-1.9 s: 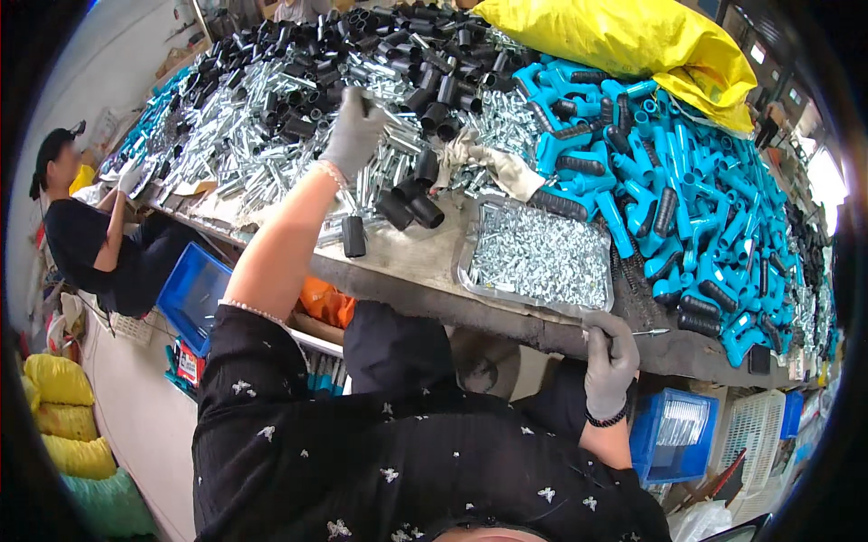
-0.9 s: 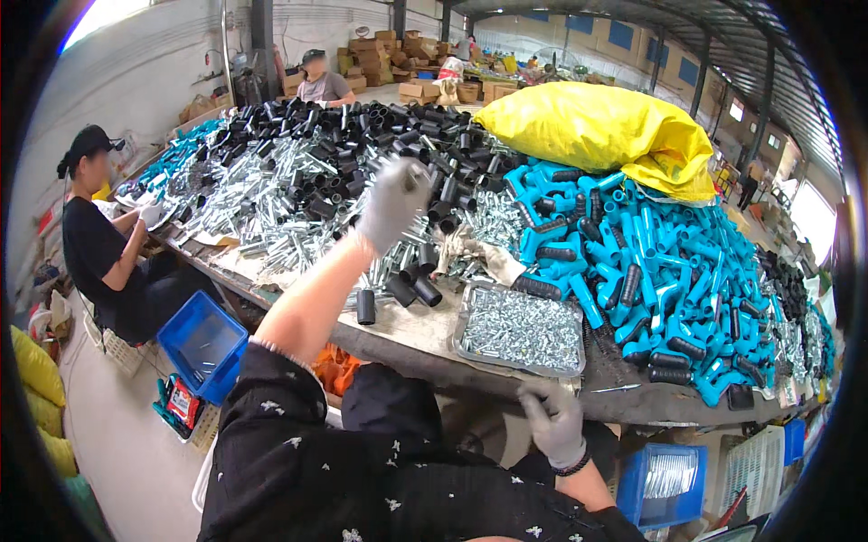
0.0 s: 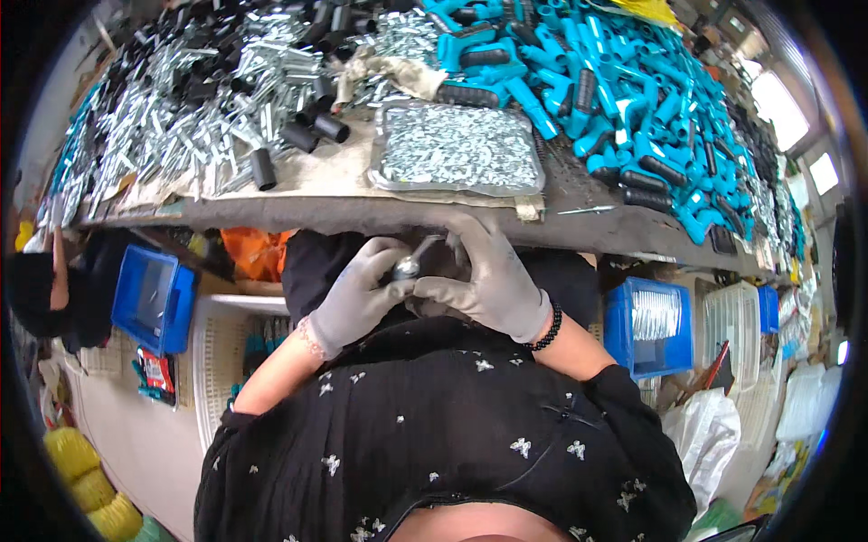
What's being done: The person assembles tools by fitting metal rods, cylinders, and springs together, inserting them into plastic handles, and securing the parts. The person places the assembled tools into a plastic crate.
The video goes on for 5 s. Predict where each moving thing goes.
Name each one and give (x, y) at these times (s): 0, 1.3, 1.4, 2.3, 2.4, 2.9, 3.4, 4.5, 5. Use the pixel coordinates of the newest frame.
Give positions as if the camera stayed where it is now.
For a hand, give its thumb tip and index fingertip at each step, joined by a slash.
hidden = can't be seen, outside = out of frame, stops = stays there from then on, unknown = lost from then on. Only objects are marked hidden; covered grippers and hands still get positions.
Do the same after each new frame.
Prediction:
silver metal tube: (406, 268) (391, 306) (406, 299) (368, 277) (365, 282) (253, 299) (334, 285) (400, 282) (429, 266)
teal slotted plastic barrel: (533, 108) (533, 108) (533, 108) (460, 156) (452, 154) (487, 133) (478, 148) stops
metal plunger with thin rod: hidden hidden hidden hidden hidden hidden hidden (662, 300) (481, 272)
left hand: (410, 290)/(411, 257) (387, 315)/(392, 282) (388, 316)/(391, 289) (351, 295)/(353, 274) (350, 301)/(355, 282) (248, 303)/(252, 288) (318, 296)/(329, 285) (376, 302)/(388, 299) (413, 288)/(420, 302)
right hand: (425, 274)/(433, 226) (407, 299)/(398, 261) (423, 266)/(419, 235) (478, 165)/(475, 146) (472, 163)/(470, 145) (517, 139)/(518, 123) (572, 266)/(577, 250) (648, 309)/(644, 306) (453, 285)/(452, 279)

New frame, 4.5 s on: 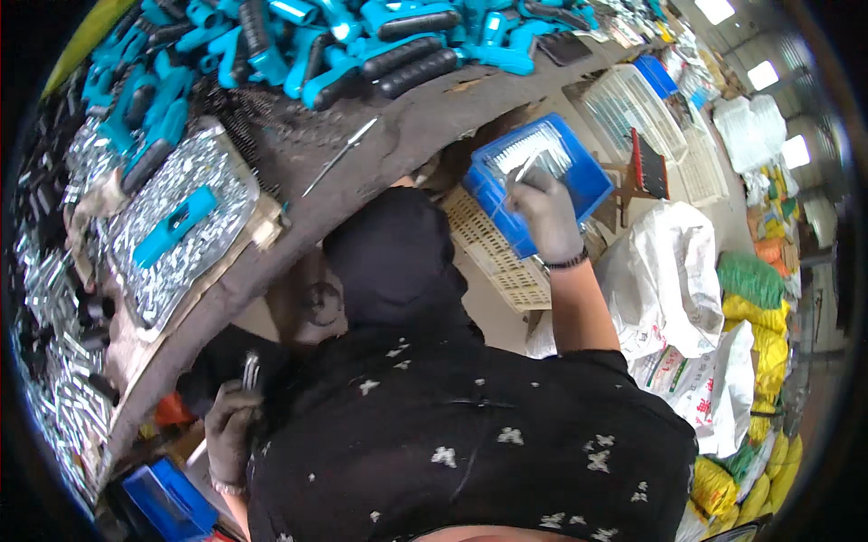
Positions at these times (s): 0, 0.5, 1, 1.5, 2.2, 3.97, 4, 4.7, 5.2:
silver metal tube: (250, 374) (241, 366) (246, 375) (260, 398) (269, 398) (233, 393) (231, 394) (241, 407) (272, 401)
teal slotted plastic barrel: (175, 226) (175, 226) (175, 226) (175, 226) (175, 226) (219, 195) (222, 193) (261, 317) (282, 362)
metal plunger with thin rod: (526, 167) (274, 344) (283, 359) (305, 298) (288, 340) (226, 370) (223, 373) hidden hidden
left hand: (249, 409)/(255, 398) (246, 398)/(267, 394) (241, 397)/(262, 399) (263, 427)/(250, 405) (270, 419)/(255, 408) (234, 415)/(237, 405) (232, 412)/(236, 401) (236, 416)/(240, 415) (249, 382)/(250, 368)
right hand: (515, 189)/(508, 186) (265, 376)/(263, 365) (281, 380)/(273, 364) (292, 313)/(299, 302) (280, 366)/(290, 352) (229, 201)/(216, 175) (242, 192)/(228, 168) (262, 302)/(255, 294) (287, 350)/(283, 342)

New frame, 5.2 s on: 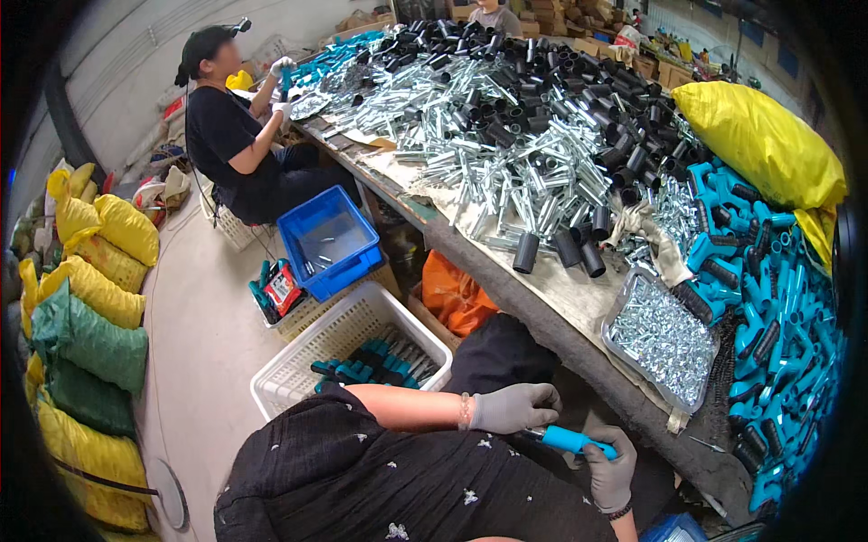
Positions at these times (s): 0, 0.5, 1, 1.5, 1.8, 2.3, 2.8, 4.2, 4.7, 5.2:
silver metal tube: (533, 432) (524, 425) (512, 417) (508, 417) (510, 420) (515, 425) (507, 438) (544, 406) (545, 417) (549, 430)
teal slotted plastic barrel: (578, 443) (554, 435) (573, 393) (566, 393) (567, 397) (559, 420) (556, 432) (597, 362) (597, 375) (600, 389)
left hand: (558, 416)/(557, 409) (551, 420)/(559, 411) (567, 394)/(573, 390) (563, 398)/(568, 396) (561, 404)/(565, 406) (563, 421)/(558, 432) (560, 433)/(562, 437) (591, 376)/(595, 371) (589, 369)/(598, 376) (583, 393)/(596, 369)
right hand: (586, 445)/(590, 440) (561, 433)/(566, 426) (692, 326)/(701, 325) (675, 334)/(683, 330) (589, 395)/(595, 391) (592, 415)/(586, 418) (585, 424)/(591, 426) (684, 360)/(687, 350) (609, 387)/(614, 384) (599, 402)/(603, 404)

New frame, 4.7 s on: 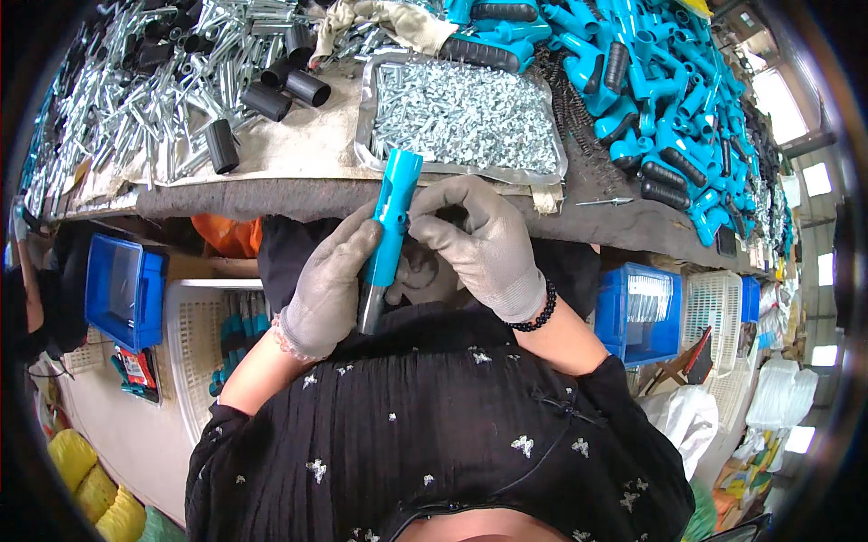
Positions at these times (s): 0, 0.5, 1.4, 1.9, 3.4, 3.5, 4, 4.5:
silver metal tube: (370, 309) (386, 321) (359, 321) (350, 331) (260, 340) (263, 347) hidden hidden
teal slotted plastic barrel: (392, 217) (404, 236) (361, 228) (360, 229) (227, 265) (251, 270) (363, 267) (421, 306)
black plastic sleeve: (222, 146) (222, 146) (222, 146) (222, 146) (262, 171) (318, 186) (466, 228) (455, 284)
left hand: (371, 223)/(401, 212) (384, 258)/(392, 206) (329, 212)/(378, 214) (311, 219)/(369, 213) (202, 268)/(246, 260) (224, 273)/(277, 271) (352, 278)/(370, 270) (432, 285)/(444, 269)
right hand: (416, 225)/(420, 215) (408, 260)/(423, 251) (490, 133)/(491, 129) (429, 203)/(420, 198) (259, 190)/(262, 128) (330, 203)/(311, 144) (475, 250)/(440, 196) (444, 260)/(464, 212)

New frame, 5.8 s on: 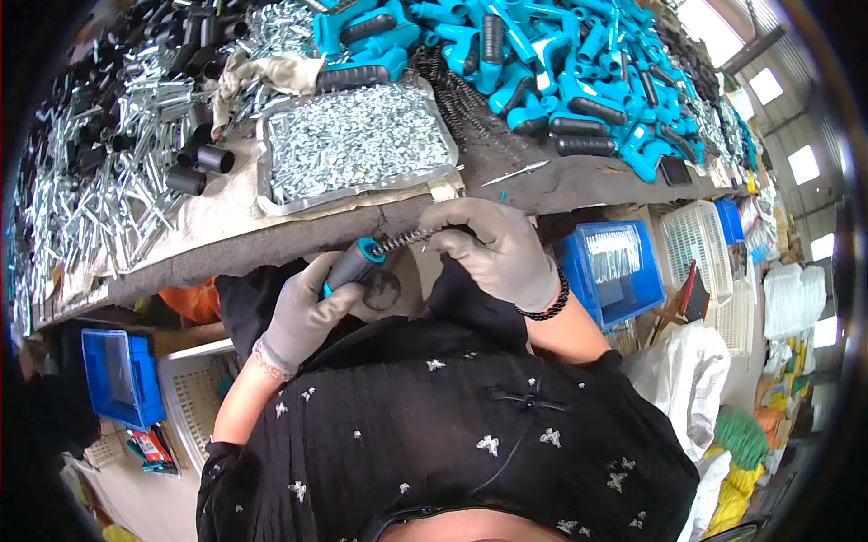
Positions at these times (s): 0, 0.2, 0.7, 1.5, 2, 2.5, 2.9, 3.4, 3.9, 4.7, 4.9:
teal slotted plastic barrel: (332, 285) (325, 287) (292, 321) (273, 317) (286, 334) (291, 389) (300, 343) (293, 340) (287, 330) (279, 316) (300, 356)
black plastic sleeve: (353, 266) (349, 266) (303, 289) (288, 291) (309, 308) (313, 345) (326, 319) (312, 314) (284, 311) (289, 299) (294, 324)
dark coil spring: (406, 238) (395, 243) (313, 247) (308, 249) (345, 273) hidden hidden hidden hidden hidden hidden
teal pistol handle with black grip: (361, 73) (361, 73) (361, 73) (304, 159) (370, 182) (403, 294) (383, 237) (394, 269) (304, 270) (338, 235) (304, 266)
left hand: (359, 288)/(351, 264) (360, 291)/(344, 255) (308, 308)/(316, 287) (305, 314)/(286, 282) (317, 329)/(289, 291) (306, 363)/(331, 361) (335, 348)/(317, 313) (345, 350)/(321, 311) (317, 337)/(321, 313) (307, 321)/(313, 287) (275, 337)/(332, 310)
right hand: (436, 239)/(430, 221) (422, 243)/(418, 226) (325, 188)/(320, 179) (312, 119)/(294, 135) (390, 134)/(349, 164) (412, 302)/(357, 271) (404, 287)/(397, 193) (449, 274)/(402, 230) (421, 308)/(355, 308) (369, 202)/(323, 191) (367, 384)/(303, 337)

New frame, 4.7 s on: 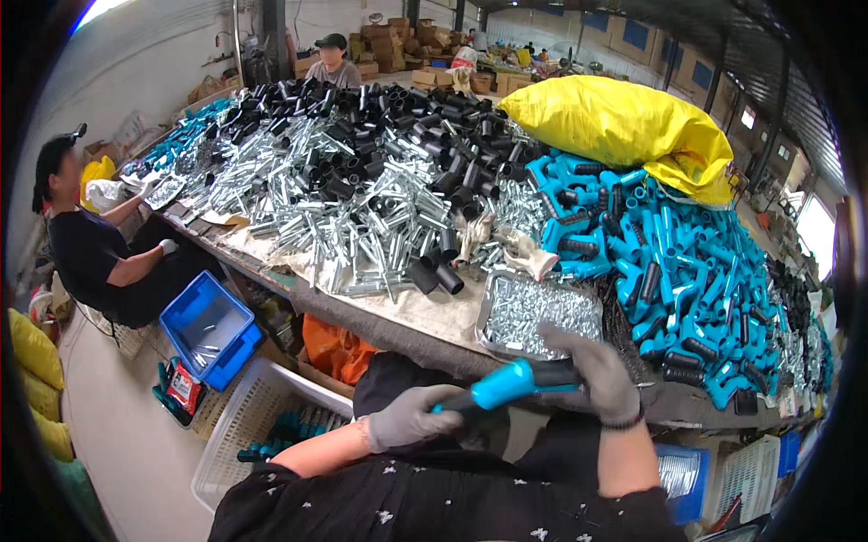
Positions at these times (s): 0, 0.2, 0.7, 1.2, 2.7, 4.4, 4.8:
silver metal tube: hidden hidden (422, 428) (425, 404) (519, 442) (466, 352) (481, 410)
teal slotted plastic barrel: (439, 408) (444, 439) (391, 405) (383, 393) (476, 427) (417, 349) (434, 403)
black plastic sleeve: (460, 401) (461, 417) (353, 372) (340, 379) (433, 408) (376, 349) (391, 397)
teal pistol handle with black grip: (529, 378) (513, 384) (302, 312) (273, 342) (346, 361) (313, 325) (319, 368)
dirty white rag: (513, 249) (513, 249) (494, 241) (507, 220) hidden hidden hidden
short metal nozzle insert: hidden hidden hidden hidden hidden (513, 352) (520, 413)
left hand: (465, 420)/(472, 403) (449, 416)/(480, 424) (374, 391)/(400, 382) (366, 384)/(396, 375) (489, 444)/(495, 433) (420, 341)/(449, 334) (447, 407)/(469, 395)
right hand: (576, 366)/(550, 350) (564, 439)/(536, 411) (508, 246)/(522, 237) (526, 217)/(523, 211) (520, 465)/(523, 436) (503, 356)/(505, 332) (506, 422)/(512, 394)

